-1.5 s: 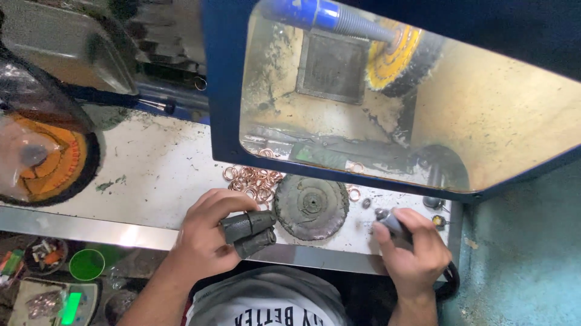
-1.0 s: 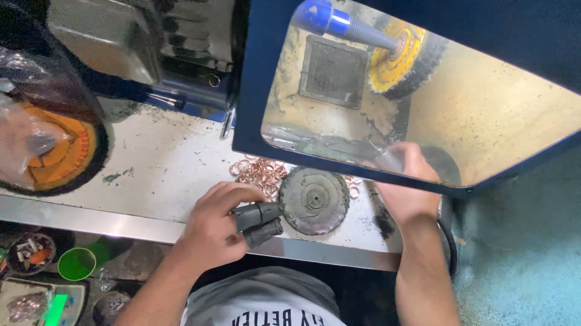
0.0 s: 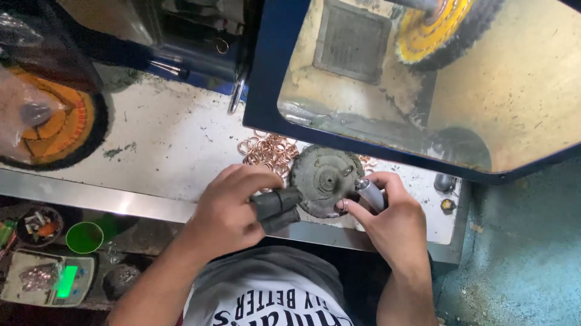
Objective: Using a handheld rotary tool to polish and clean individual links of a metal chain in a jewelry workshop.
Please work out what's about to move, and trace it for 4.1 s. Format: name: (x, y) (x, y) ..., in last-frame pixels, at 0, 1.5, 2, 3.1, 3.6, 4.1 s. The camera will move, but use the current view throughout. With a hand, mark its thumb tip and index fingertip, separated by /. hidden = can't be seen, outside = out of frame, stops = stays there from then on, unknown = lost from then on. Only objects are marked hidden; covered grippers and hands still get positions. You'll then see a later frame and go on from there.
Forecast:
grey handheld rotary tool: (372, 197) (384, 198) (386, 175) (390, 220) (374, 217) (375, 220)
left hand: (265, 215)/(280, 190) (324, 222)/(320, 210) (331, 219)/(316, 214) (326, 219)/(321, 212) (316, 222)/(316, 215) (315, 221)/(316, 219)
right hand: (341, 205)/(367, 183) (346, 212)/(382, 186) (370, 165)/(394, 152) (367, 219)/(388, 207) (355, 218)/(369, 203) (352, 221)/(370, 206)

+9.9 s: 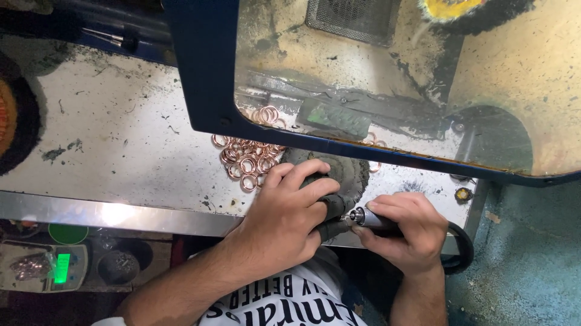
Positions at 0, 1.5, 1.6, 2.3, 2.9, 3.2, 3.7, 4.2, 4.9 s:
grey handheld rotary tool: (379, 221) (382, 220) (383, 220) (381, 219) (381, 219) (381, 222) (402, 224) (425, 196) (417, 197)
left hand: (312, 223)/(312, 224) (312, 225)/(310, 225) (311, 225)/(311, 225) (309, 225)/(310, 225) (310, 225)/(312, 223) (311, 224)/(313, 224) (312, 226)/(314, 220) (318, 225)/(315, 222) (325, 224)/(313, 220)
right hand: (353, 224)/(374, 206) (356, 222)/(375, 204) (356, 221)/(375, 203) (356, 222)/(374, 203) (357, 223)/(374, 203) (355, 227)/(372, 207) (370, 225)/(403, 205) (403, 184)/(435, 180) (399, 189)/(427, 182)

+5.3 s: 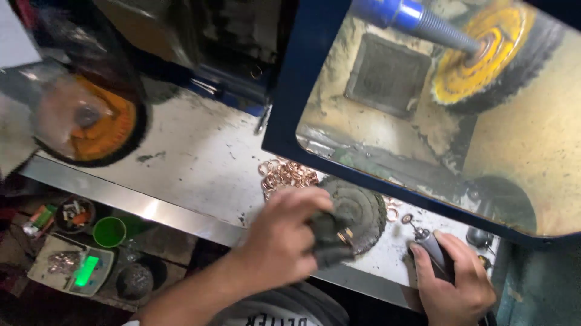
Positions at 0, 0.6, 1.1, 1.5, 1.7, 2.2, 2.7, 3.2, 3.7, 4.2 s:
grey handheld rotary tool: (434, 253) (435, 254) (438, 256) (447, 255) (454, 244) (436, 225) (408, 235) (402, 243) (408, 245) (408, 248)
rose-gold ring link: (391, 215) (391, 215) (391, 215) (391, 215) (391, 215) (399, 222) (363, 249) (357, 255) (356, 254) (356, 259)
left hand: (346, 259)/(327, 228) (286, 194)/(275, 175) (332, 292)/(336, 278) (328, 285)/(327, 280) (332, 282)/(331, 278) (341, 288)/(340, 277) (344, 289)/(343, 269) (356, 269)/(333, 252) (344, 265)/(334, 247) (333, 262)/(331, 255)
right hand: (415, 240)/(440, 236) (416, 240)/(441, 236) (420, 243)/(445, 239) (426, 240)/(457, 238) (425, 233)/(455, 230) (402, 223)/(429, 237) (367, 250)/(398, 215) (361, 255)/(397, 208) (361, 258)/(405, 211) (363, 261)/(411, 213)

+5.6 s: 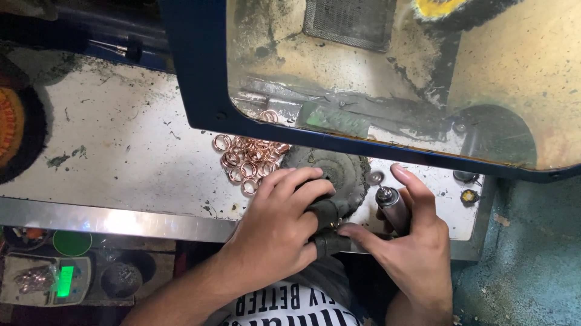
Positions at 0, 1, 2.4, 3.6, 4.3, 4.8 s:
grey handheld rotary tool: (394, 210) (395, 211) (409, 198) (380, 226) stops
left hand: (312, 235)/(311, 225) (310, 231)/(313, 225) (319, 229)/(312, 224) (307, 226)/(308, 226) stops
right hand: (344, 231)/(395, 171) (345, 228)/(398, 171) (392, 197)/(418, 179) (355, 224)/(377, 209) (354, 225)/(372, 208) (354, 224)/(372, 206)

